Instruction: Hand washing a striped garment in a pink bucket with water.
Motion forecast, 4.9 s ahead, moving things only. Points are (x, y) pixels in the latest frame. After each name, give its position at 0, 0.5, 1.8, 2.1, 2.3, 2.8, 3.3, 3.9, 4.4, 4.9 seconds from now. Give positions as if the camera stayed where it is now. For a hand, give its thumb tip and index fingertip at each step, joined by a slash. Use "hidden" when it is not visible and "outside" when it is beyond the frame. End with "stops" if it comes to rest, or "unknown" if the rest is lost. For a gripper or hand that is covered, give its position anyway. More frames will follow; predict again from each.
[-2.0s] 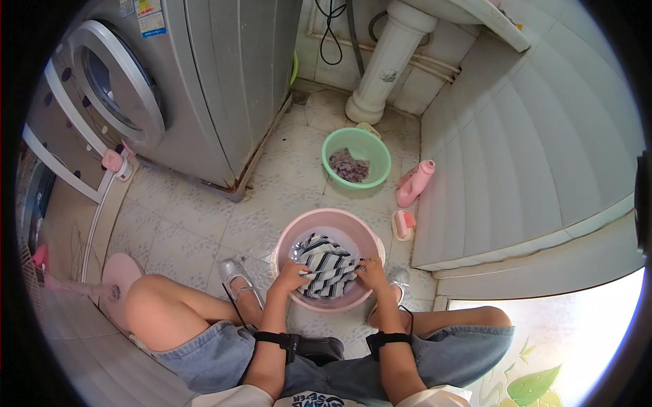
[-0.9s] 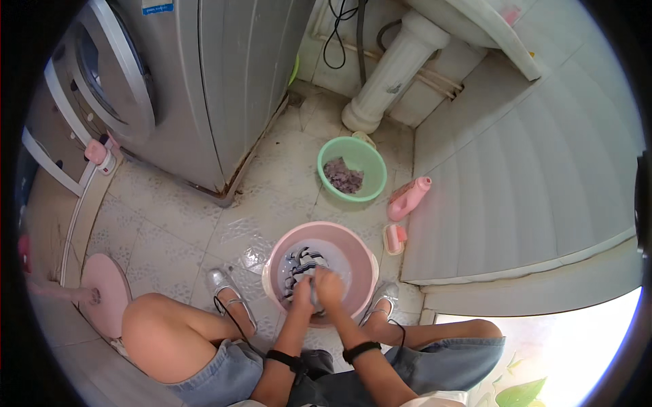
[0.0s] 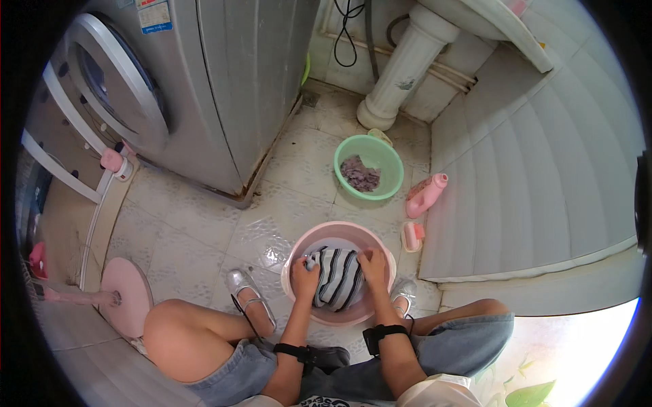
black and white striped garment: (335, 276) (330, 273) (340, 284) (329, 277) (332, 277) (327, 271) (329, 274) (332, 277) (332, 276) (322, 281)
left hand: (319, 265)/(308, 259) (329, 295)/(317, 269) (327, 262)/(326, 259) (322, 290)/(317, 283) (318, 278)/(320, 279) (320, 280)/(330, 281) (328, 282)/(340, 283) (329, 275)/(340, 275) (309, 276)/(319, 280) (310, 264)/(321, 264)
right hand: (361, 254)/(367, 250) (330, 299)/(340, 264) (353, 262)/(354, 263) (345, 276)/(352, 276) (340, 280)/(343, 277) (323, 280)/(327, 285) (325, 283)/(329, 289) (319, 285)/(323, 289) (315, 282)/(319, 289) (328, 299)/(333, 271)

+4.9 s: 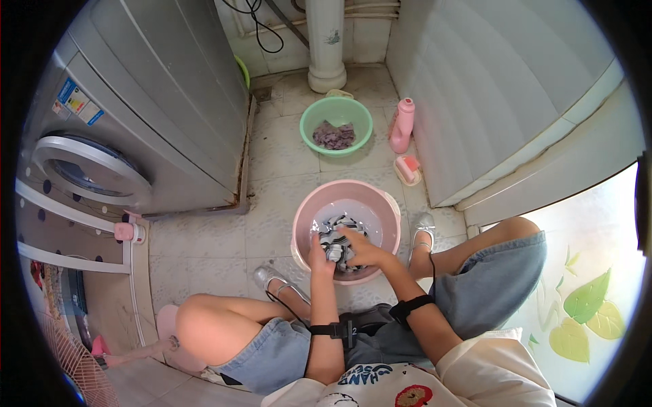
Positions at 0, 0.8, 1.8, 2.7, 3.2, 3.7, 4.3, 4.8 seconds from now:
black and white striped garment: (337, 243) (342, 236) (343, 230) (340, 239) (340, 236) (345, 241) stops
left hand: (319, 232)/(331, 228) (304, 226)/(309, 222) (344, 236)/(333, 222) (360, 243)/(351, 242) (358, 249)/(353, 243) (350, 250)/(336, 239) (334, 240)/(333, 238) (330, 239)/(324, 240)
right hand: (349, 258)/(343, 229) (352, 229)/(355, 221) (335, 237)/(329, 223) (336, 231)/(338, 223) (357, 215)/(360, 233) (359, 218)/(355, 221) (343, 244)/(354, 234) (363, 223)/(367, 215)

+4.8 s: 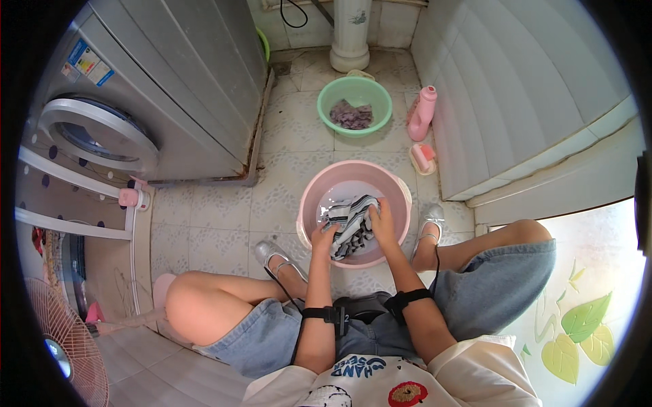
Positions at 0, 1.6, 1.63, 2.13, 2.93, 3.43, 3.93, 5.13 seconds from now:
black and white striped garment: (350, 224) (351, 219) (327, 226) (356, 224) (348, 230) (350, 224) (356, 230) (363, 229)
left hand: (335, 220)/(329, 221) (344, 223)/(350, 222) (334, 225)/(338, 223) (338, 222)/(347, 217) (323, 218)/(332, 212) (337, 223)/(340, 228) (346, 223)/(344, 214) (348, 239)/(345, 236)
right hand: (370, 208)/(376, 200) (342, 217)/(347, 220) (327, 225)/(331, 227) (347, 215)/(352, 222) (358, 212)/(366, 206) (343, 222)/(343, 218) (354, 222)/(355, 220) (360, 209)/(361, 201)

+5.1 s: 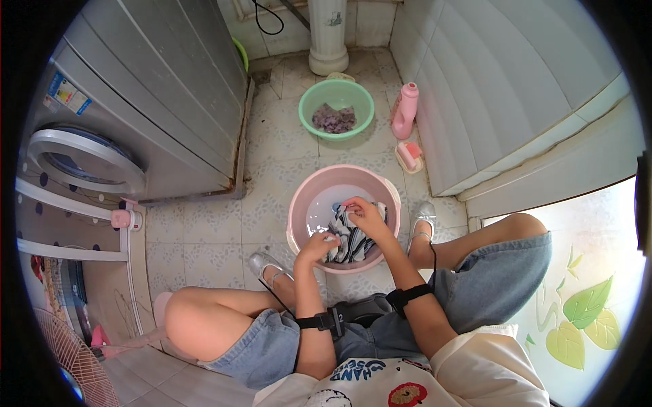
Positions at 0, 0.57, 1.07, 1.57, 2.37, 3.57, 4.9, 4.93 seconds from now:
black and white striped garment: (351, 234) (341, 231) (347, 228) (370, 221) (351, 228) (350, 224) (339, 230) (342, 229)
left hand: (337, 245)/(334, 242) (311, 216)/(310, 213) (315, 225)/(327, 222) (337, 222)/(347, 220) (320, 228)/(330, 225) (324, 225)/(330, 224) (333, 247)/(327, 245) (333, 246)/(328, 245)
right hand: (347, 214)/(346, 206) (346, 213)/(348, 211) (307, 237)/(313, 242) (335, 218)/(343, 224) (313, 239)/(324, 247) (327, 225)/(332, 231) (352, 246)/(356, 241) (353, 244)/(357, 239)

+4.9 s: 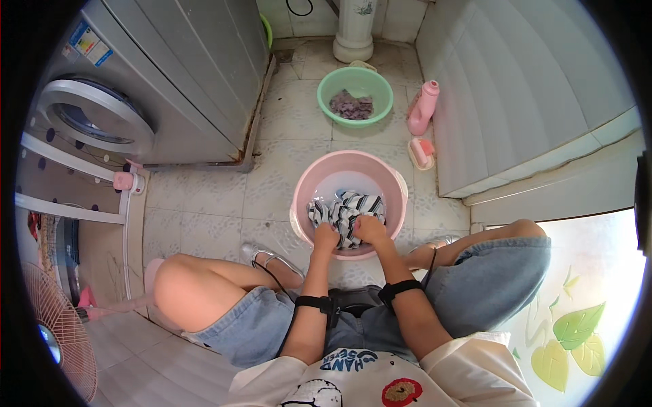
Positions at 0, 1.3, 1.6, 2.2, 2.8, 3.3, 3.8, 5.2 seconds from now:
black and white striped garment: (346, 216) (346, 206) (345, 211) (346, 196) (349, 204) (357, 202) (353, 205) (349, 205)
left hand: (335, 231)/(331, 229) (337, 215)/(332, 215) (337, 212)/(328, 213) (313, 175)/(323, 181) (323, 212)/(335, 210) (337, 212)/(348, 207) (345, 209)/(350, 209) (339, 209)/(346, 207)
right hand: (356, 232)/(360, 228) (361, 208)/(365, 197) (358, 217)/(359, 198) (369, 184)/(366, 185) (313, 225)/(317, 226) (328, 216)/(340, 226) (345, 197)/(355, 210) (332, 210)/(343, 217)

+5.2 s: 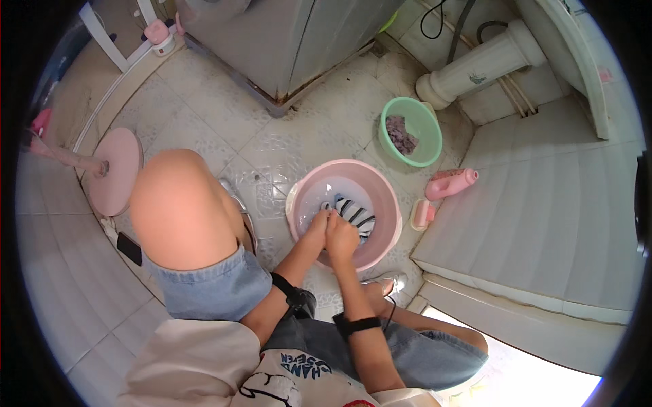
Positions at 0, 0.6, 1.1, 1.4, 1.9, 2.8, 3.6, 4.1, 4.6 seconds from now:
black and white striped garment: (350, 216) (343, 225) (355, 223) (350, 216) (343, 212) (337, 227) (338, 222) (338, 218) (369, 202)
left hand: (337, 211)/(345, 215) (324, 197)/(325, 193) (357, 198)/(363, 188) (338, 215)/(338, 190) (354, 238)/(362, 214) (349, 238)/(343, 231) (355, 240)/(353, 236) (342, 219)/(339, 212) (377, 217)/(370, 217)
right hand: (336, 210)/(338, 221) (369, 221)/(374, 222) (347, 232)/(360, 219) (365, 222)/(367, 211) (372, 218)/(367, 220) (341, 219)/(347, 209) (384, 218)/(374, 228) (347, 234)/(360, 212) (337, 222)/(356, 213)

